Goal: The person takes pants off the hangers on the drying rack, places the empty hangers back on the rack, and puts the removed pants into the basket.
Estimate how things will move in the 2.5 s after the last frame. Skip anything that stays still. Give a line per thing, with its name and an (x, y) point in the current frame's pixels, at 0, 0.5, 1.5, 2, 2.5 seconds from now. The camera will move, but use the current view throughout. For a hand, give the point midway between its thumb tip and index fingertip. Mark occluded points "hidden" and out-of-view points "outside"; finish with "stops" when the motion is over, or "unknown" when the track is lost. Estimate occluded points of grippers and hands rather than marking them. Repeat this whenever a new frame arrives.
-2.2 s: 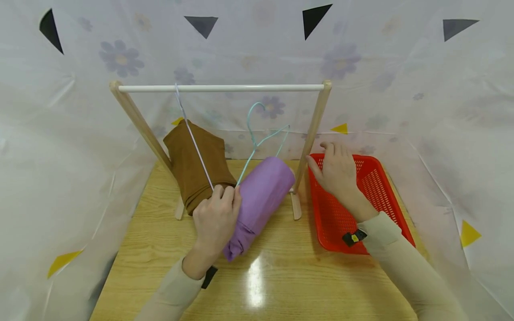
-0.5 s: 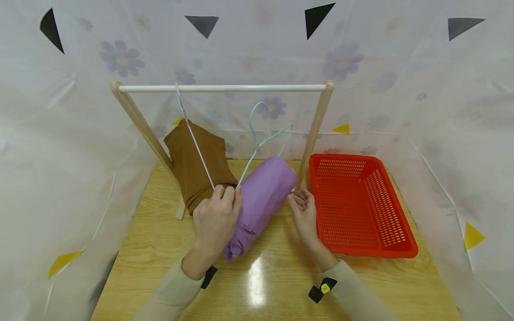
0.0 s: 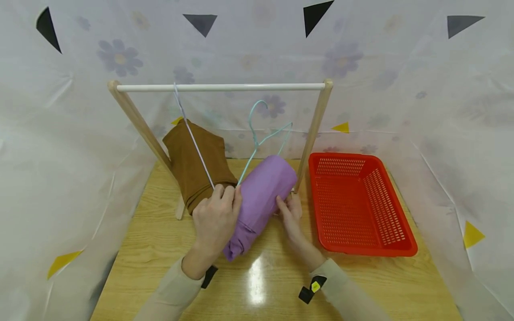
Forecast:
folded purple pants: (260, 203) (262, 203) (271, 199) (279, 192) (287, 192)
right hand: (280, 194) (278, 190) (284, 170) (295, 162) (307, 161)

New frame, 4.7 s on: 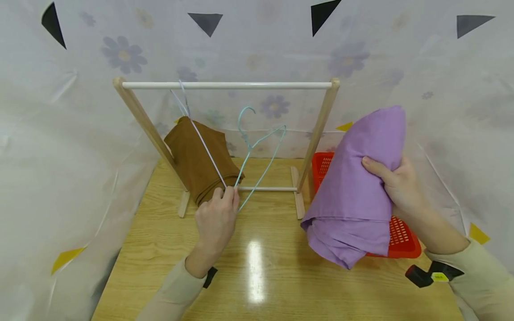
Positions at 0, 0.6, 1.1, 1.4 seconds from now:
folded purple pants: (357, 187) (379, 168) (384, 167) (373, 173)
right hand: (370, 154) (393, 130) (395, 131) (382, 139)

